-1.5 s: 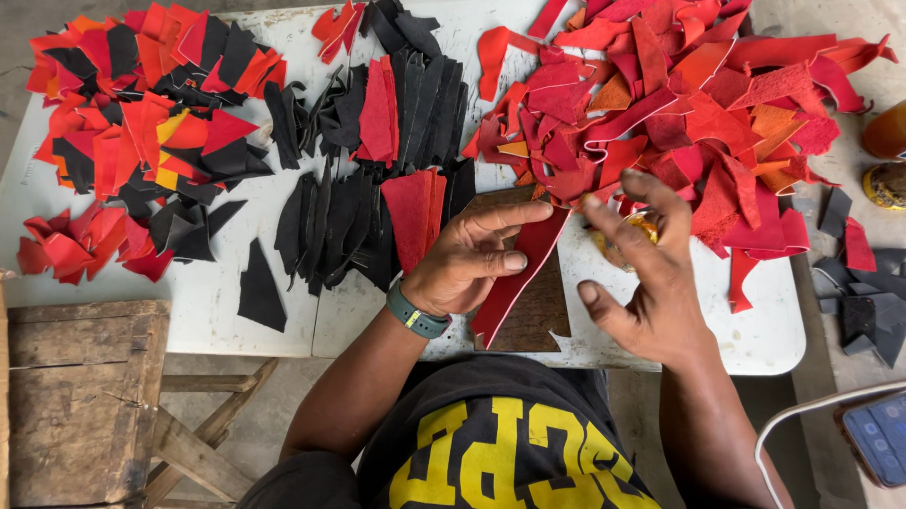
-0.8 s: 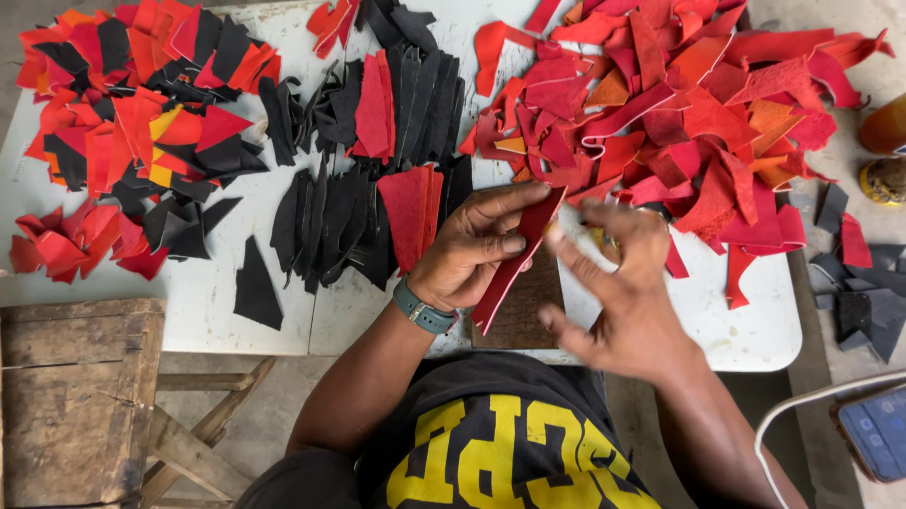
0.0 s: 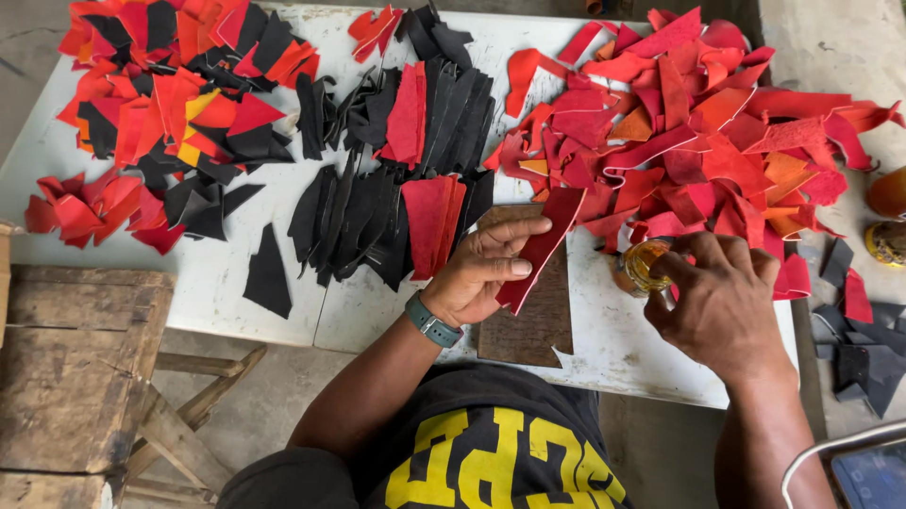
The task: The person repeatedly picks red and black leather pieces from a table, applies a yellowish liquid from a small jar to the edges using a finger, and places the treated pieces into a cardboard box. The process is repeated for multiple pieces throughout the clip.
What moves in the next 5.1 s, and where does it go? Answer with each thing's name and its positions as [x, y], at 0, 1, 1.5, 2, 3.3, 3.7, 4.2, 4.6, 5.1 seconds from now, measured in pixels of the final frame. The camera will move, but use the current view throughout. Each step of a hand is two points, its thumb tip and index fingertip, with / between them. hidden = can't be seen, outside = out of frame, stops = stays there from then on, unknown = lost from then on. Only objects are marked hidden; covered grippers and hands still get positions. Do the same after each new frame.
dark red leather strip: [542, 247] [564, 243] [559, 232] [556, 227] [403, 113] stops
tapered orange-red leather strip: hidden hidden hidden hidden hidden hidden hidden [633, 175] [533, 239]
left hand: [521, 270]/[539, 228] [535, 273]/[561, 222] [534, 262]/[556, 210] [532, 259]/[550, 209] [383, 114]/[392, 111] [441, 115]/[446, 100] [630, 196]/[617, 181] [609, 180]/[603, 178] [540, 234]/[543, 215]
right hand: [658, 298]/[653, 263] [569, 336]/[562, 275] [556, 355]/[545, 319] [549, 338]/[539, 303] [617, 318]/[639, 268] [664, 316]/[697, 279] [661, 307]/[679, 262] [620, 311]/[624, 266] [639, 317]/[646, 264]

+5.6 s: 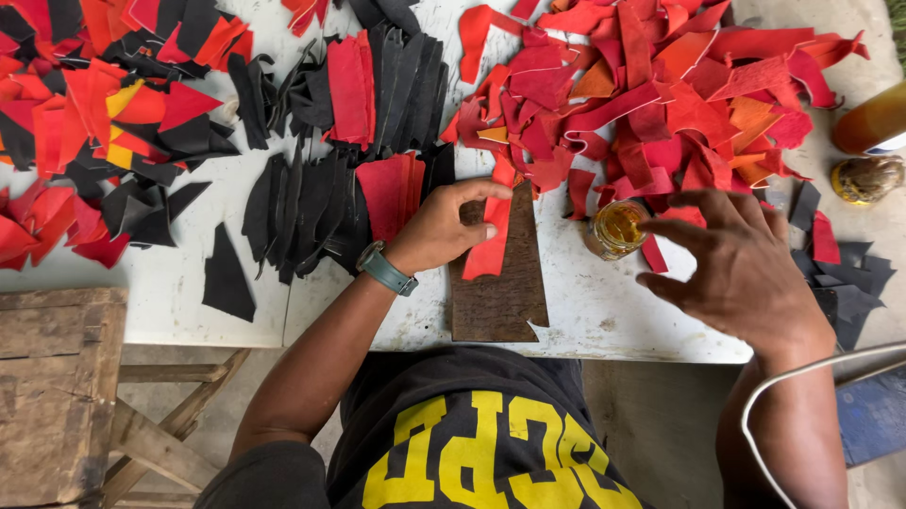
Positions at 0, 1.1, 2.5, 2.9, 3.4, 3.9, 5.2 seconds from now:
tapered orange-red leather strip: [494, 223] [493, 241] [496, 269] [496, 264] [485, 254] [489, 238] [507, 233]
left hand: [493, 233]/[507, 199] [493, 243]/[528, 236] [500, 248]/[518, 200] [497, 249]/[514, 200] [484, 232]/[495, 206] [490, 234]/[488, 213] [507, 225]/[515, 192]
right hand: [643, 282]/[646, 224] [664, 283]/[695, 236] [546, 284]/[553, 228] [523, 300]/[522, 243] [615, 264]/[627, 212] [614, 273]/[606, 228] [567, 290]/[557, 227]

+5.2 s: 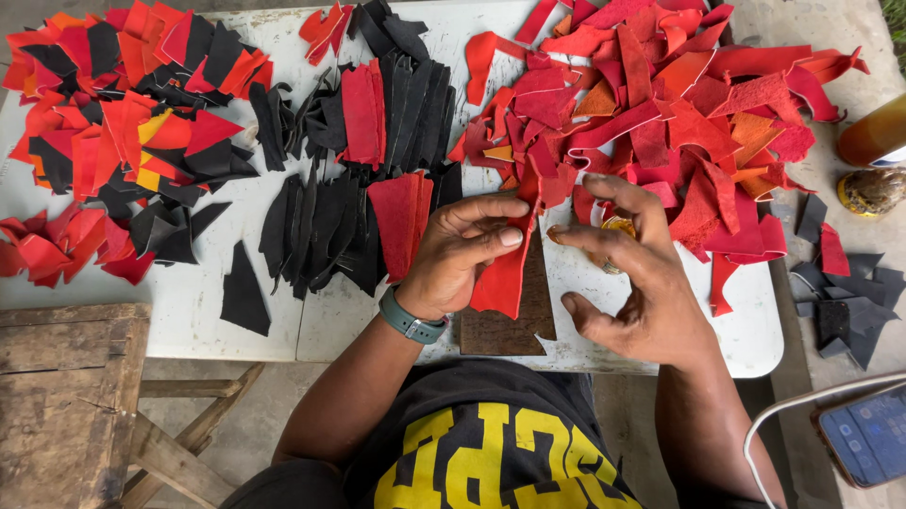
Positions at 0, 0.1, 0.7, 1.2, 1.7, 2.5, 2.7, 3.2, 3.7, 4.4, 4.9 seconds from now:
tapered orange-red leather strip: [514, 247] [507, 238] [502, 251] [518, 256] [503, 239] [532, 217] [533, 212] [531, 203] [516, 188] [547, 203] [552, 205]
left hand: [513, 240]/[521, 208] [508, 225]/[514, 191] [495, 256]/[499, 226] [510, 254]/[516, 232] [503, 231]/[500, 219] [494, 250]/[510, 221] [495, 243]/[510, 216] [501, 257]/[514, 197] [499, 251]/[499, 192] [519, 249]/[529, 204] [518, 249]/[536, 202]
right hand: [574, 303]/[562, 241] [586, 308]/[581, 249] [639, 307]/[634, 269] [554, 315]/[549, 246] [542, 339]/[554, 274] [526, 325]/[528, 250] [524, 327]/[525, 257] [533, 345]/[532, 290] [558, 299]/[566, 257] [598, 305]/[602, 241] [563, 313]/[543, 265]

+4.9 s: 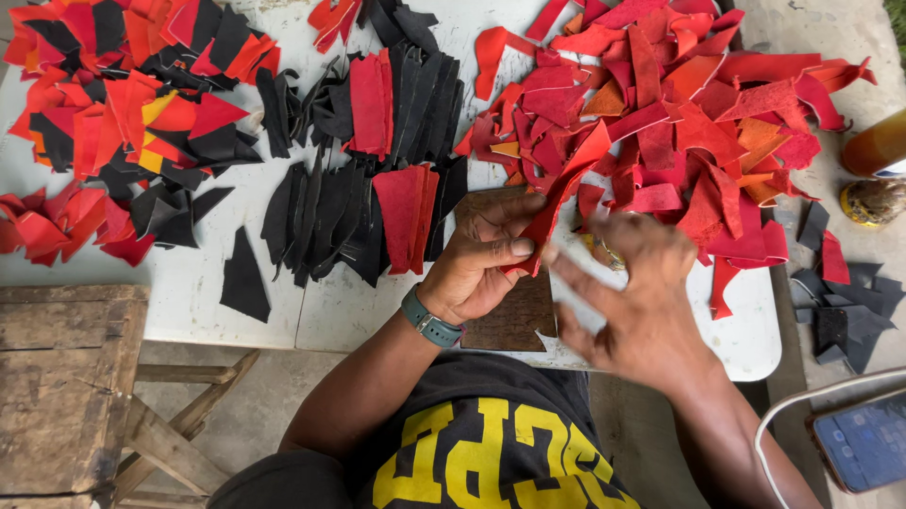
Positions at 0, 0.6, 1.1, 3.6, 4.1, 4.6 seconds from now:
tapered orange-red leather strip: [556, 202] [551, 207] [532, 217] [408, 211] [403, 214] [393, 212]
left hand: [521, 246]/[540, 199] [517, 246]/[535, 203] [522, 237]/[520, 220] [402, 184]/[390, 173] [382, 233]/[391, 229] [499, 188]/[495, 180]
right hand: [563, 311]/[547, 262] [544, 307]/[540, 254] [561, 290]/[625, 206] unknown

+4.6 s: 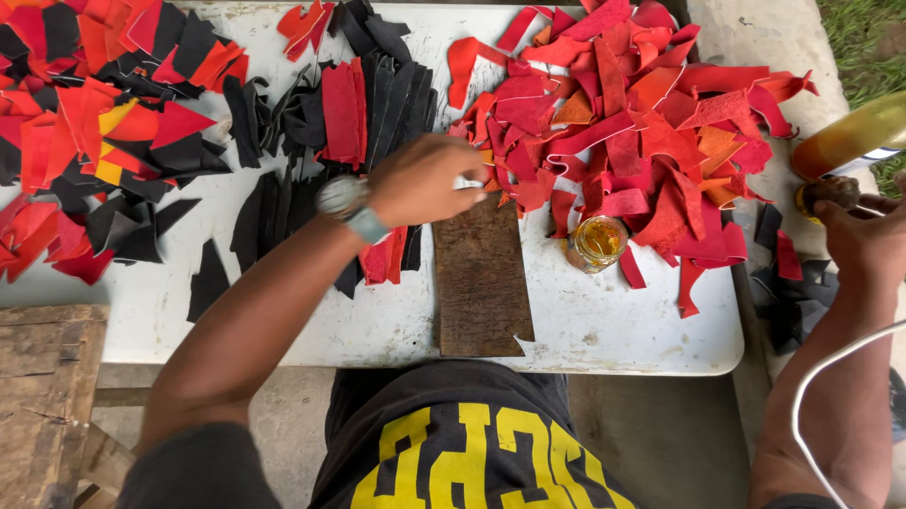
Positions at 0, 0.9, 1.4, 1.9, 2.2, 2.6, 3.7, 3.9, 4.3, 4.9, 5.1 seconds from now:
long orange-red leather piece with lobed end: hidden [526, 145] [578, 197] [538, 234] [520, 263] [507, 249] [502, 255] [509, 281] [507, 288] [498, 287] [496, 288]
left hand: [475, 195]/[471, 187] [509, 128]/[517, 130] [532, 240]/[546, 241] [523, 276]/[533, 214] [516, 267]/[530, 232] [511, 262]/[518, 236] [494, 251]/[507, 207] [504, 273]/[530, 215] [501, 283]/[532, 221] [490, 282]/[523, 223] [488, 286]/[522, 230]

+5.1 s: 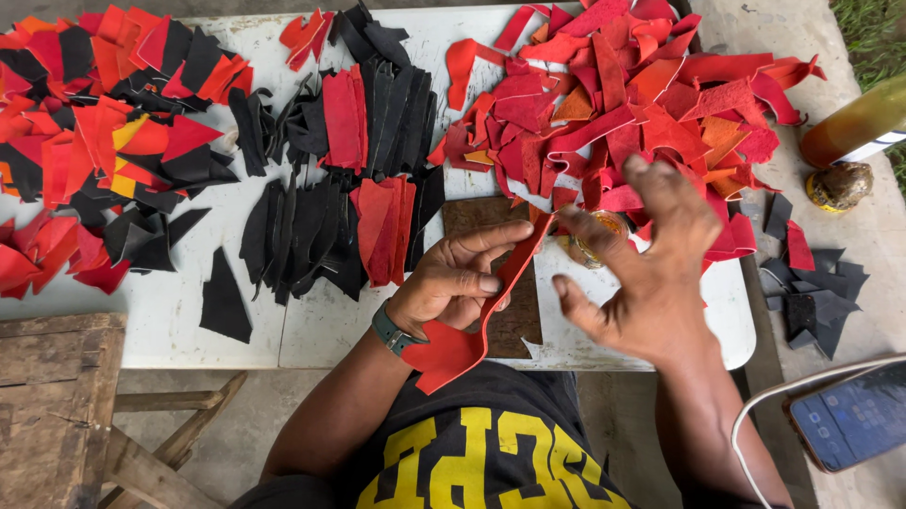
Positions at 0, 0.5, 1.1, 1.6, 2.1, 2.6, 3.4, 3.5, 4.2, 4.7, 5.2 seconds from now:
long orange-red leather piece with lobed end: [500, 287] [499, 278] [502, 285] [502, 282] [504, 279] [505, 272] [517, 251] [514, 250] [507, 247] [506, 218] [481, 198]
left hand: [492, 286]/[525, 229] [492, 265]/[511, 220] [500, 267]/[522, 224] [499, 261]/[520, 216] [503, 254]/[523, 212] [505, 250]/[525, 206] [512, 251]/[516, 210] [507, 248]/[509, 213] [497, 257]/[508, 212] [497, 254]/[498, 206] [483, 233]/[478, 215]
right hand: [561, 279]/[576, 223] [613, 262]/[610, 236] [567, 304]/[558, 228] [555, 320]/[540, 255] [547, 303]/[537, 244] [539, 320]/[523, 278] [527, 290]/[587, 205] [534, 299]/[590, 216] [528, 318]/[530, 240] [617, 260]/[617, 229] [592, 282]/[602, 232]

